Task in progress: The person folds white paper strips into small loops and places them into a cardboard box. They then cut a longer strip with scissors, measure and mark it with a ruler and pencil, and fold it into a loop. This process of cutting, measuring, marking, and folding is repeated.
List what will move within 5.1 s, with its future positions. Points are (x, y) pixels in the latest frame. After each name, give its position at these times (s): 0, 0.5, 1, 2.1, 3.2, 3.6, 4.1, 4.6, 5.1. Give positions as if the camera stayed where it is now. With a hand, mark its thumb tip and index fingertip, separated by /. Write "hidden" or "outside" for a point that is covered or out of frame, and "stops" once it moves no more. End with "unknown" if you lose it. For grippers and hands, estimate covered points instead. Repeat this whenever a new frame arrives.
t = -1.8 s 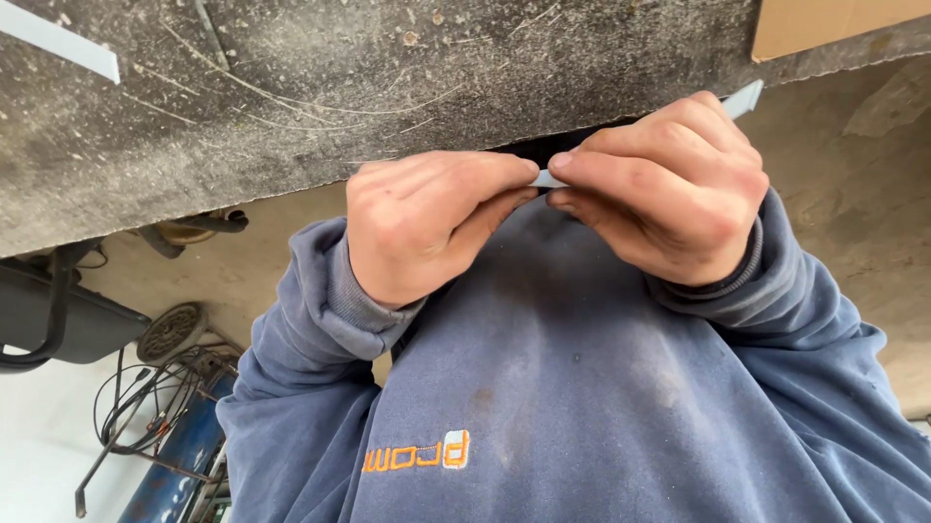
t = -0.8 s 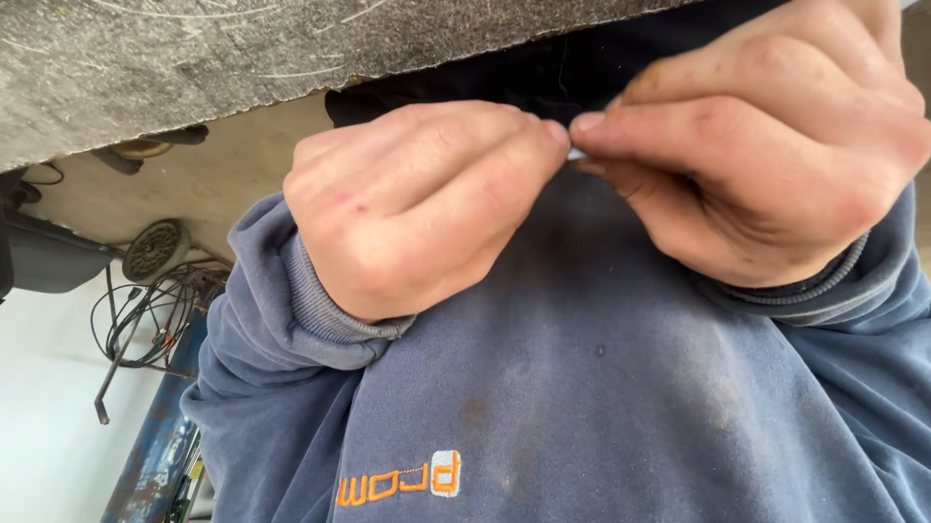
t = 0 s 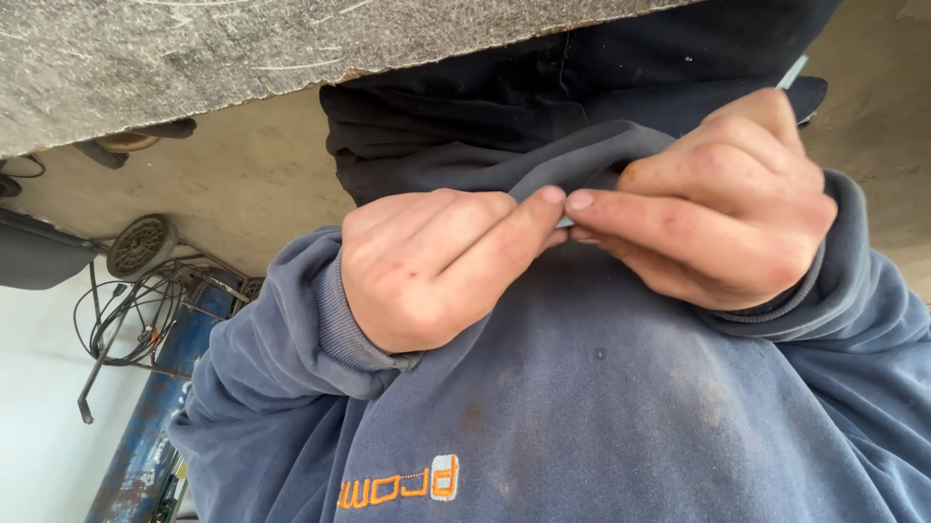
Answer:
white paper strip: (633, 196) (590, 249) (577, 268) (574, 189) (511, 180) (511, 184) (590, 184) (692, 168) (658, 173)
left hand: (558, 234)/(559, 192) (526, 254)/(518, 238) (481, 273)/(468, 257) (625, 202)/(676, 152) (609, 191)/(639, 158) (613, 190)/(636, 159) (541, 201)/(562, 157) (554, 223)/(551, 196) (546, 228)/(542, 201)
right hand: (588, 229)/(587, 202) (579, 244)/(581, 229) (668, 249)/(669, 221) (675, 202)/(718, 172) (654, 165)/(670, 157) (655, 165)/(673, 159) (759, 154)/(785, 148) (597, 217)/(611, 186) (567, 211)/(567, 181)

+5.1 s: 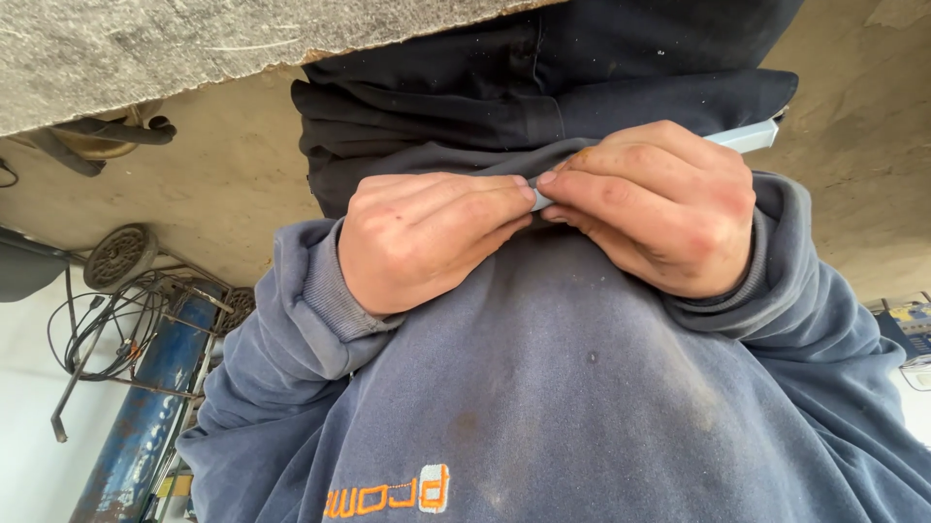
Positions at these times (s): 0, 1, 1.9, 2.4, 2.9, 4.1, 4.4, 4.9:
white paper strip: (633, 171) (616, 181) (592, 190) (591, 183) (609, 188) (563, 179) (576, 173) (571, 183)
left hand: (529, 226)/(526, 196) (542, 208)/(548, 180) (567, 215)/(576, 175) (549, 193)/(581, 171) (538, 203)/(568, 185) (622, 189)/(647, 155) (622, 190)/(653, 158) (661, 195)/(673, 151)
right hand: (549, 209)/(549, 178) (572, 192)/(583, 167) (596, 187)/(609, 161) (609, 177)/(611, 160) (661, 179)/(684, 159) (667, 163)/(680, 145) (676, 181)/(696, 155) (656, 186)/(682, 163)

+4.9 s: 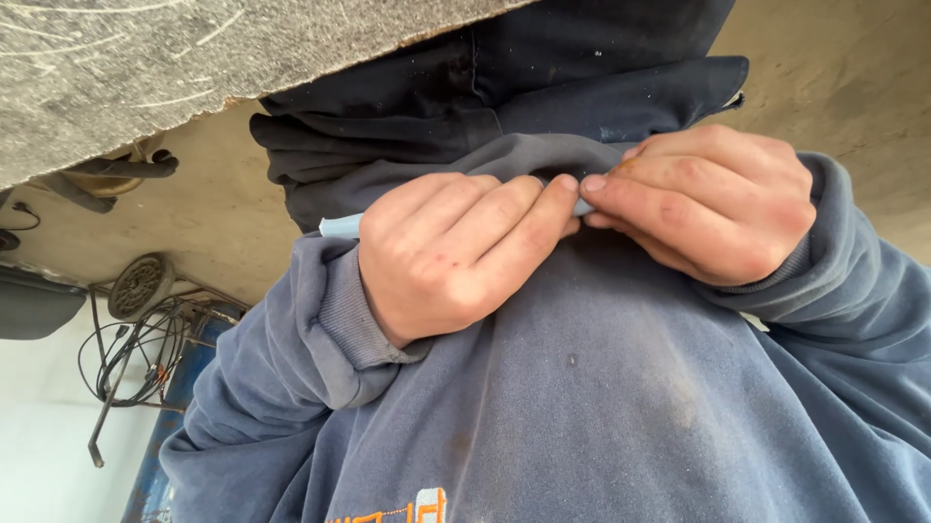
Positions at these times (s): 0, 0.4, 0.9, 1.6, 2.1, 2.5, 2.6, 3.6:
white paper strip: (487, 215) (484, 215) (537, 210) (758, 215) (816, 250) (918, 194) (929, 157) hidden
left hand: (570, 221)/(568, 179) (533, 217)/(554, 185) (529, 266)/(533, 192) (554, 252)/(551, 206) (639, 251)/(670, 232) (721, 139)/(739, 118) (732, 88)/(741, 60) (764, 71)/(821, 17)
right hand: (584, 203)/(598, 181) (598, 194)/(585, 177) (639, 205)/(657, 175) (631, 221)/(661, 205) (680, 263)/(739, 249) (766, 189)/(858, 164) (777, 152)/(854, 107) unknown

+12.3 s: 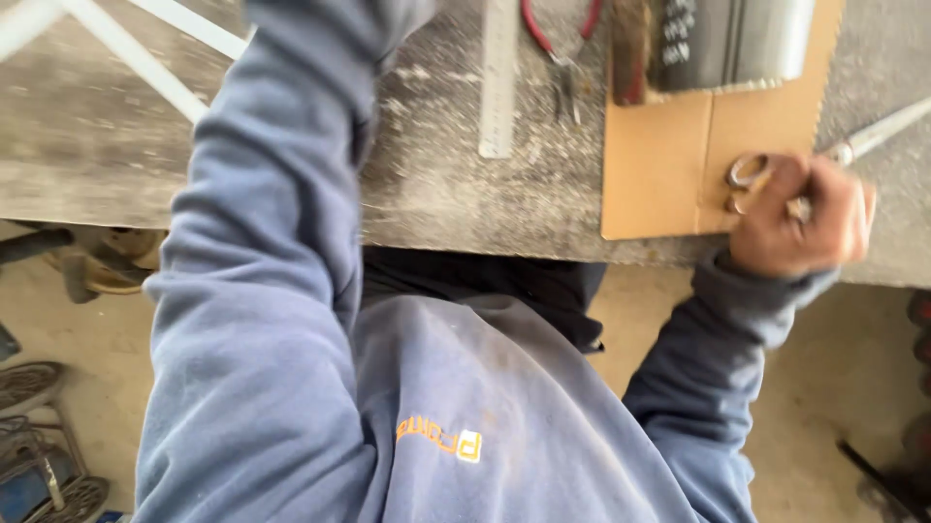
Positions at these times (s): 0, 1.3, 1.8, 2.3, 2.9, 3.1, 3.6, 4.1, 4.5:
white paper strip: hidden (565, 260) (592, 217) (584, 217) (596, 213) (591, 204) (586, 221) (464, 287) (471, 289)
right hand: (790, 165)/(791, 168) (643, 236)/(669, 193) (710, 252)/(687, 218) (651, 237)/(678, 235) (666, 241)/(707, 246) (690, 227)/(710, 226) (663, 214)/(672, 204) (588, 241)/(593, 225) (584, 263)/(579, 257)

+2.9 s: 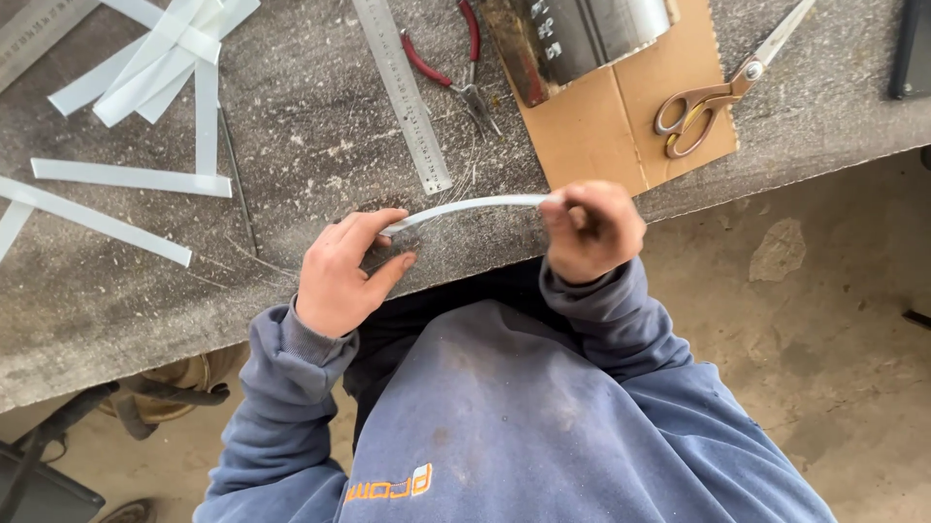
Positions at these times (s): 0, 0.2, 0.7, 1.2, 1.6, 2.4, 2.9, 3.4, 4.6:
white paper strip: (474, 203) (466, 198) (464, 215) (400, 312) (408, 311) (395, 305) (381, 309) (381, 314) (397, 324)
scissors with bronze handles: (742, 80) (742, 80) (742, 80) (742, 80) (742, 80) (722, 85) (706, 141) (702, 203) (514, 278)
left hand: (411, 257)/(403, 216) (407, 266)/(393, 224) (423, 282)/(409, 241) (473, 250)/(466, 252) (480, 253)/(473, 252) (478, 241)/(483, 248) (471, 245)/(471, 257) (465, 245)/(467, 255) (474, 254)/(468, 261)
right hand: (546, 200)/(575, 190) (562, 178)/(580, 169) (539, 177)/(545, 164) (488, 227)/(485, 212) (496, 246)/(492, 242) (668, 153)/(694, 139) (680, 191)/(707, 181) (657, 255)/(657, 255) (501, 357)/(497, 314)

